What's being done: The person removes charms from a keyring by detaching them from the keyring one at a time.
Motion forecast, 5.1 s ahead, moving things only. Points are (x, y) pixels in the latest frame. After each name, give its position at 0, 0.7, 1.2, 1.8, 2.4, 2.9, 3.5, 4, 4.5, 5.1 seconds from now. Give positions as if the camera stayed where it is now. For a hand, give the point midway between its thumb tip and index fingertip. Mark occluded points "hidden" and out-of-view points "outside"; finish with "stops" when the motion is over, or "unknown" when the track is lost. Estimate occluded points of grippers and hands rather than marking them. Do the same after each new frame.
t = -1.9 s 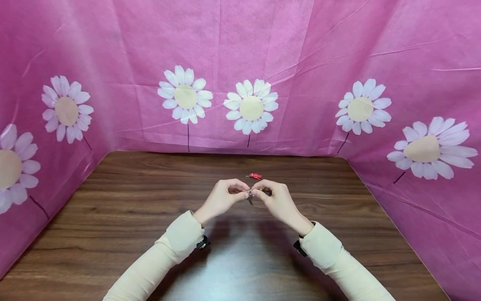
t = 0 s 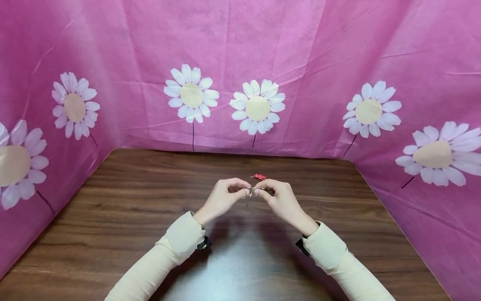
silver key on keyring: (248, 197) (248, 196) (247, 195) (246, 198) (240, 193) (233, 197) (242, 182) (243, 181) (232, 187) (231, 190)
blue charm with gold clasp: (264, 192) (267, 195) (266, 205) (262, 208) (261, 215) (275, 212) (266, 182) (260, 183) (262, 187) (263, 189)
left hand: (255, 191) (252, 192) (250, 191) (249, 193) (242, 189) (237, 188) (246, 176) (247, 176) (237, 181) (231, 186)
right hand: (259, 193) (259, 195) (259, 196) (257, 201) (256, 209) (269, 208) (265, 182) (262, 183) (263, 191) (263, 192)

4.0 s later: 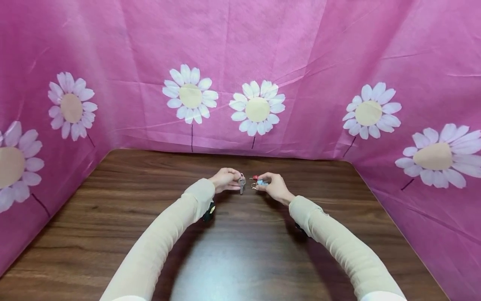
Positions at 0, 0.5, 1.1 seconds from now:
silver key on keyring: (242, 182) (231, 188) (230, 191)
left hand: (246, 177) (236, 183) (230, 187)

